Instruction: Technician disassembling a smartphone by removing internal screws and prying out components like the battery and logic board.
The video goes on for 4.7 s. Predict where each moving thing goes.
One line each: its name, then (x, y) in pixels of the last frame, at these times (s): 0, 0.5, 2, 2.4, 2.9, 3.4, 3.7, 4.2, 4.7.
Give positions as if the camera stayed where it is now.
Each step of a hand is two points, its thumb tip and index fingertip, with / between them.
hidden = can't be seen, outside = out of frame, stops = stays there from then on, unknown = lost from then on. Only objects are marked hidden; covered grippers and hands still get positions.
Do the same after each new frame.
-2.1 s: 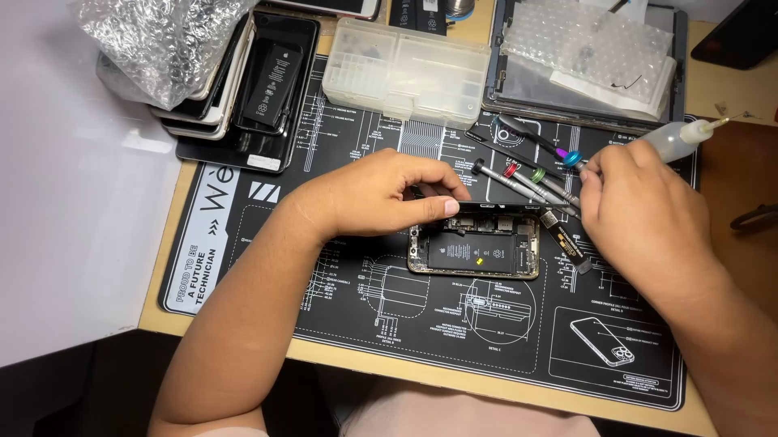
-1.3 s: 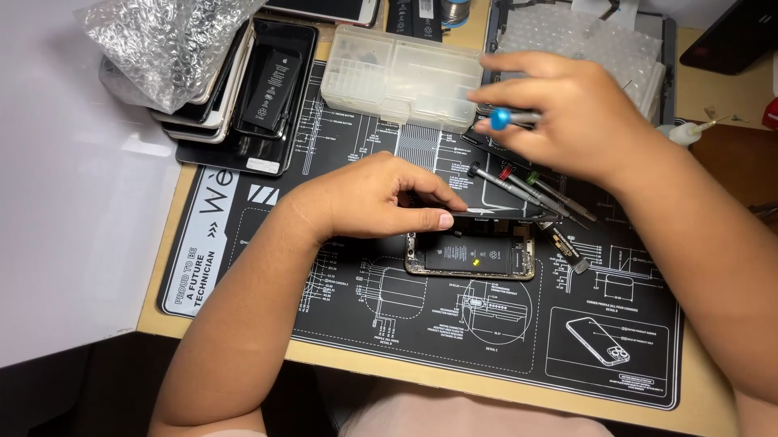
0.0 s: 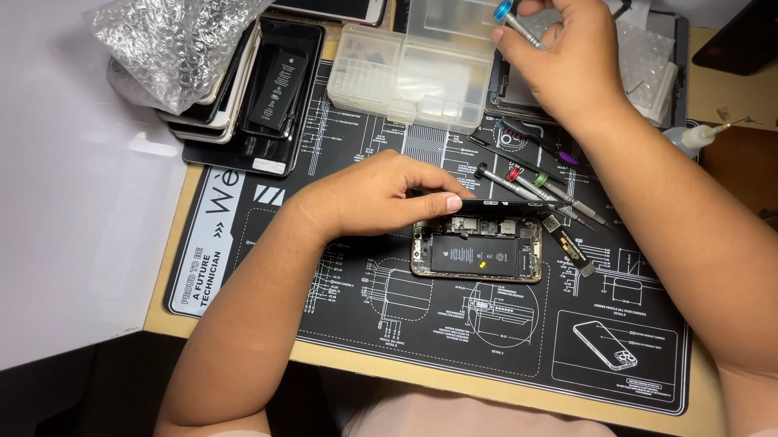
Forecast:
blue-capped precision screwdriver: (520, 28) (581, 12) (556, 208) (552, 205) (553, 204) (553, 203) (551, 203) (539, 208) (527, 211)
left hand: (457, 202)/(473, 201) (455, 192)/(472, 190) (454, 183)/(469, 196) stops
right hand: (500, 30)/(516, 5) (587, 41)/(574, 38) (536, 218)/(585, 193) (532, 216)/(580, 191) (534, 214)/(580, 189) (532, 214)/(582, 188) (532, 216)/(579, 187) (520, 216)/(562, 187) (524, 213)/(550, 189)

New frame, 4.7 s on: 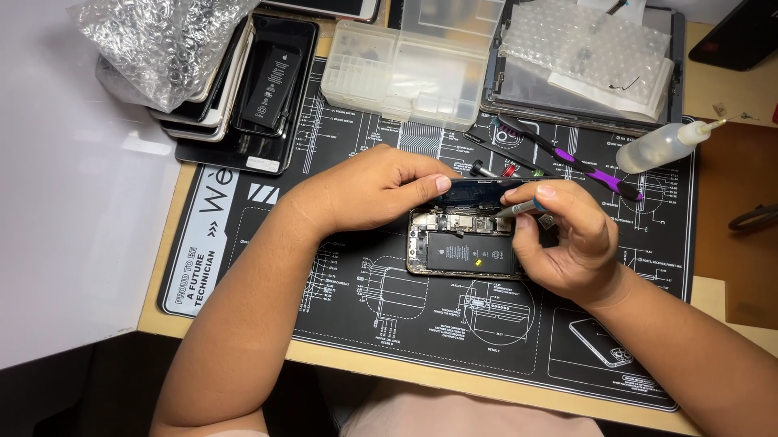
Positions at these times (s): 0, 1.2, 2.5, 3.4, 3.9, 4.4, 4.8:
blue-capped precision screwdriver: (520, 209) (527, 204) (534, 202) (549, 199) (552, 212) (548, 218) (538, 218)
left hand: (447, 178)/(466, 190) (446, 187)/(470, 183) (457, 210)/(464, 212) (467, 220)/(477, 215) (478, 229)/(474, 219) (475, 217)/(469, 215) (479, 214)/(475, 208)
right hand: (517, 211)/(542, 186) (514, 216)/(558, 178) (517, 214)/(565, 175) (531, 212)/(587, 180) (525, 222)/(596, 204) (529, 225)/(587, 205) (521, 229)/(569, 203)

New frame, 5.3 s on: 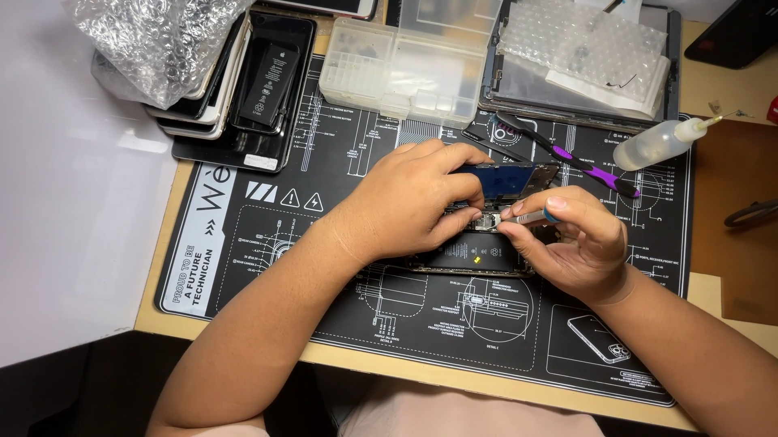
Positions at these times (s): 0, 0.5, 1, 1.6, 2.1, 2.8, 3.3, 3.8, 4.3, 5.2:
blue-capped precision screwdriver: (529, 217) (523, 221) (519, 220) (520, 220) (525, 213) (546, 216) (547, 218) (530, 219) (522, 218) (515, 218)
right hand: (503, 227)/(553, 206) (499, 233)/(552, 214) (506, 236)/(546, 210) (504, 233)/(544, 209) (511, 231)/(555, 197) (528, 228)/(590, 213) (524, 228)/(591, 219) (517, 230)/(562, 204) (509, 231)/(551, 206) (507, 232)/(540, 207)

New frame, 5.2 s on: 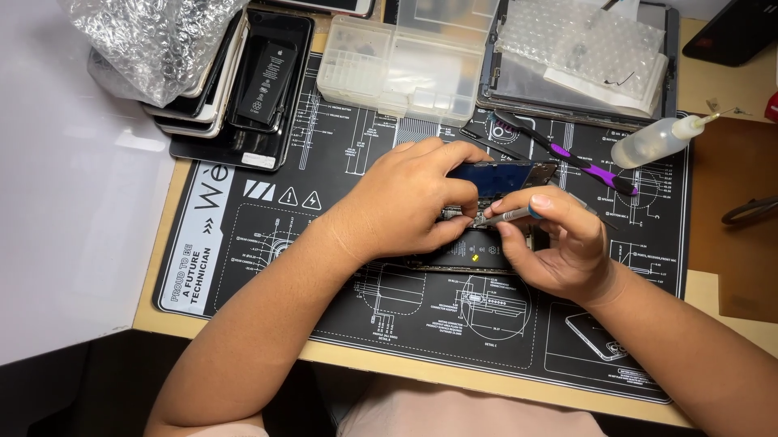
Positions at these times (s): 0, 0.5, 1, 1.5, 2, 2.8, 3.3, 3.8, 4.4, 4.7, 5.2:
blue-capped precision screwdriver: (512, 215) (515, 210) (518, 206) (538, 205) (540, 209) (587, 197) (561, 185) (566, 203) stops
black smartphone display panel: (486, 180) (486, 179) (486, 178) (486, 179) (486, 180) (491, 181) (491, 187) (475, 202) stops
left hand: (470, 216)/(463, 216) (468, 214)/(461, 212) (469, 217)/(463, 213) (470, 218)/(465, 213) (470, 220)/(461, 215) (470, 213)/(468, 205) (473, 188)/(469, 193) (405, 105)/(404, 110) (442, 100)/(430, 102) (454, 97)/(445, 104) (457, 99)/(460, 95)
right hand: (504, 229)/(537, 204) (498, 229)/(544, 196) (500, 224)/(547, 191) (520, 220)/(576, 194) (515, 223)/(582, 201) (551, 181)/(560, 155) (541, 179)/(539, 175) (540, 198)/(540, 195) stops

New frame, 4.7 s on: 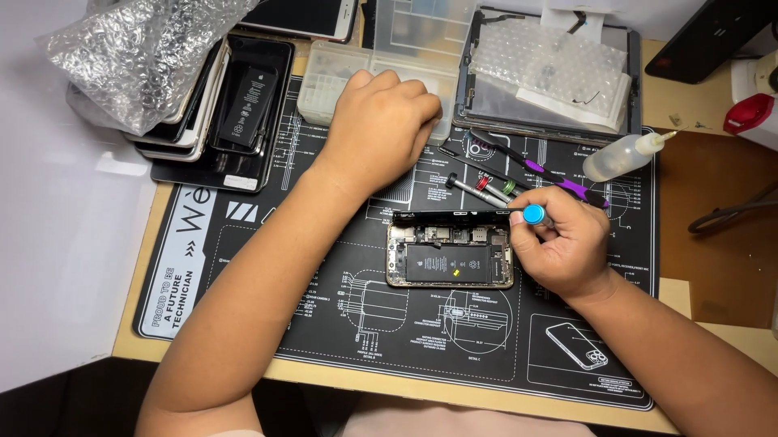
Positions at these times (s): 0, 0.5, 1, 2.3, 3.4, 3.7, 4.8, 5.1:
blue-capped precision screwdriver: (545, 220) (544, 217) (543, 215) (481, 262) (479, 258) (478, 258) (510, 241) (497, 245)
black smartphone display panel: (455, 218) (455, 216) (462, 212) (464, 208) (463, 210) (464, 210) (462, 203) (487, 202)
left hand: (431, 117)/(423, 124) (434, 119)/(437, 115) (466, 196)/(473, 181) (453, 204)/(453, 211) (452, 203)/(449, 212) (452, 205)/(450, 212) (463, 224)/(473, 212) (471, 222)/(463, 218)
right hand: (517, 214)/(515, 212) (517, 210)/(517, 209) (516, 206)/(514, 201) (479, 242)/(472, 232) (471, 244)/(471, 234) (468, 248)/(474, 238) (497, 220)/(503, 222) (485, 220)/(491, 222)

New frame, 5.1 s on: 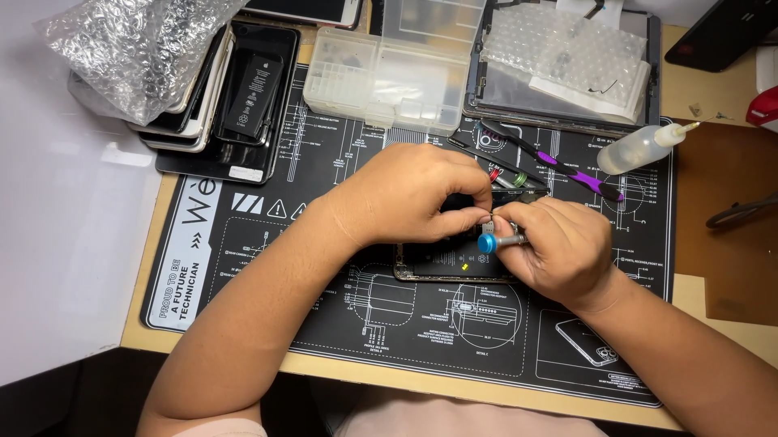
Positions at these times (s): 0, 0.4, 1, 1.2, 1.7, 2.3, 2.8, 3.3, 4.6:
blue-capped precision screwdriver: (508, 240) (575, 236) (557, 225) (557, 227) (555, 226) (553, 223) (588, 160) (531, 166) (538, 174)
black smartphone display panel: (498, 197) (496, 201) (467, 205) (467, 206) (465, 207) (469, 202) (474, 211) (474, 211) (475, 205)
left hand: (481, 217)/(473, 213) (477, 218)/(468, 215) (463, 129)/(460, 128) (437, 111)/(436, 108) (447, 121)/(444, 118) (462, 226)/(463, 203) (451, 226)/(466, 211) (452, 226)/(466, 211) (457, 212)/(464, 201)
right hand: (496, 216)/(502, 217) (549, 194)/(537, 179) (531, 189)/(528, 189) (534, 191)/(527, 191) (533, 190)/(527, 190) (531, 188)/(526, 189) (591, 175)/(586, 176) (546, 172)/(538, 168) (486, 240)/(477, 238)

